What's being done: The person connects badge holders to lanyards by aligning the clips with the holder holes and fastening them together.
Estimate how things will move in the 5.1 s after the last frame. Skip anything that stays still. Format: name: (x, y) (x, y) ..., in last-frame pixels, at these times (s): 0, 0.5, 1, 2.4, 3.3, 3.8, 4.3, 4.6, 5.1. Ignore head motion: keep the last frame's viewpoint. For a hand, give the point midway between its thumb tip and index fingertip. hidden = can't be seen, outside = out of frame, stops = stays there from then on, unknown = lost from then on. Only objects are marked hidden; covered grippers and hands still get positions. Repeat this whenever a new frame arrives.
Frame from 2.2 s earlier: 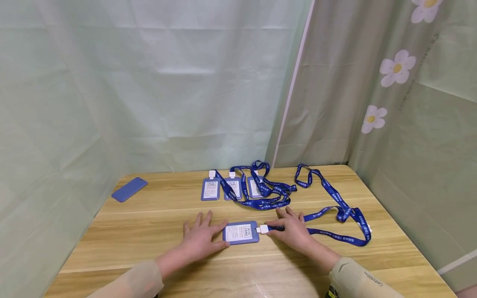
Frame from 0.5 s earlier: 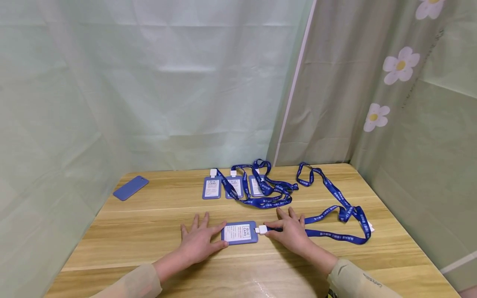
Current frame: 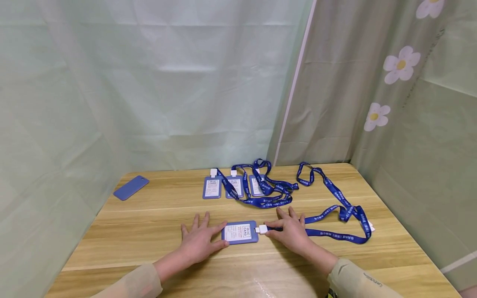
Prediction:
blue badge holder with white card: (241, 233) (241, 232) hidden (239, 232) (211, 233) (202, 232) (199, 230) (191, 228) (180, 226)
blue lanyard with white clip: (321, 233) hidden hidden (319, 234) (288, 225) (280, 226) (279, 228) (272, 228) (251, 226)

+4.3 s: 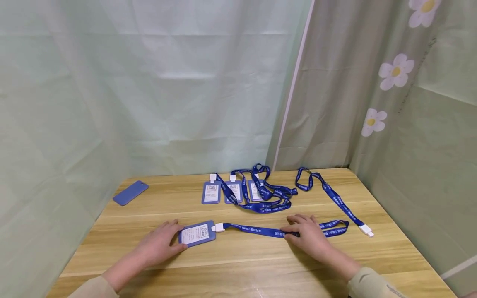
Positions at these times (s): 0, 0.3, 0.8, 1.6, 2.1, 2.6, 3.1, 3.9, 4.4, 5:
blue badge holder with white card: (198, 234) (190, 233) (179, 230) (179, 229) (174, 225) (171, 215) (178, 205) (180, 202) (187, 196) (188, 195)
blue lanyard with white clip: (277, 233) (270, 232) (250, 231) (244, 229) (236, 223) (221, 221) (224, 216) (224, 213) (224, 206) (225, 205)
left hand: (177, 239) (171, 243) (160, 242) (169, 247) (168, 244) (170, 230) (177, 218) (179, 219) (188, 211) (189, 209)
right hand: (275, 234) (266, 234) (243, 233) (265, 245) (254, 245) (234, 241) (229, 233) (244, 236) (246, 225) (247, 222)

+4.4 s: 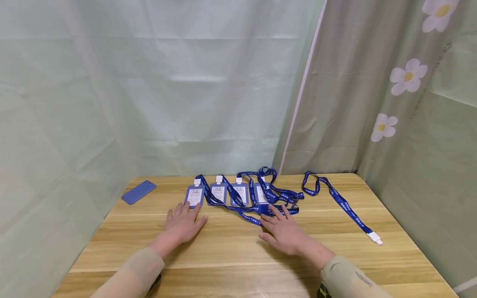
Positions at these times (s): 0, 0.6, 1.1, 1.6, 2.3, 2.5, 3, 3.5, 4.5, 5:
blue lanyard with white clip: (335, 193) (335, 193) (335, 193) (335, 193) (335, 193) (335, 193) (335, 193) (334, 194) (338, 202) (342, 203)
left hand: (194, 211) (195, 210) (198, 209) (218, 217) (260, 243) (273, 250) (305, 264) (325, 268) (312, 267) unknown
right hand: (252, 228) (252, 225) (257, 223) (283, 220) (324, 220) (333, 221) (353, 227) (359, 233) (335, 243) (319, 242)

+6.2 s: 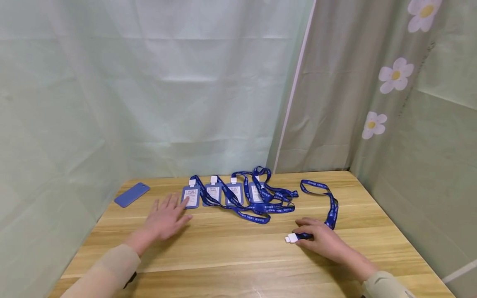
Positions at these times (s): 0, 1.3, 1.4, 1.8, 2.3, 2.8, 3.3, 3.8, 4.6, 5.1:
blue badge holder with white card: (132, 195) (141, 202) (142, 203) (146, 211) (162, 221) (187, 227) (203, 230) (219, 232) stops
left hand: (182, 207) (136, 213) (137, 216) (138, 223) (151, 234) (175, 240) (194, 243) (208, 244) (207, 230) (207, 231)

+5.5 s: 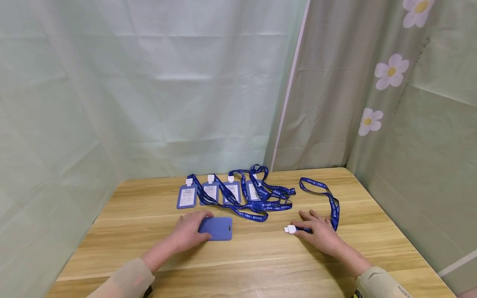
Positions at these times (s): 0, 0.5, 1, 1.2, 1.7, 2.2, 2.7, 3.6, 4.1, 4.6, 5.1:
blue lanyard with white clip: (335, 205) hidden hidden hidden (335, 205) (337, 210) (335, 214) (330, 217) stops
blue badge holder with white card: (215, 228) (219, 227) (222, 234) (222, 238) (221, 237) (228, 238) (234, 238) (245, 239) stops
left hand: (204, 227) (204, 225) (207, 244) (208, 246) (201, 236) (208, 238) unknown

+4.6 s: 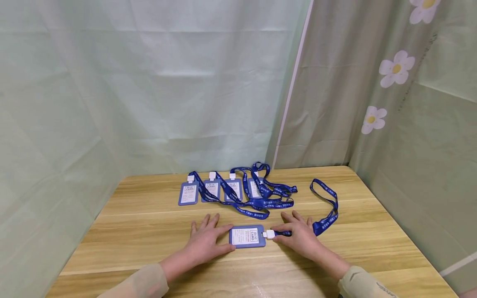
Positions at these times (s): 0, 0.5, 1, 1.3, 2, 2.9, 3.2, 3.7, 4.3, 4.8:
blue lanyard with white clip: (332, 216) (332, 216) (332, 216) (332, 216) (331, 216) (331, 218) (328, 225) (312, 229) (290, 233) (276, 237)
blue badge holder with white card: (247, 236) (247, 237) (247, 237) (247, 237) hidden (245, 238) (242, 238) (223, 238) (207, 239) (190, 237)

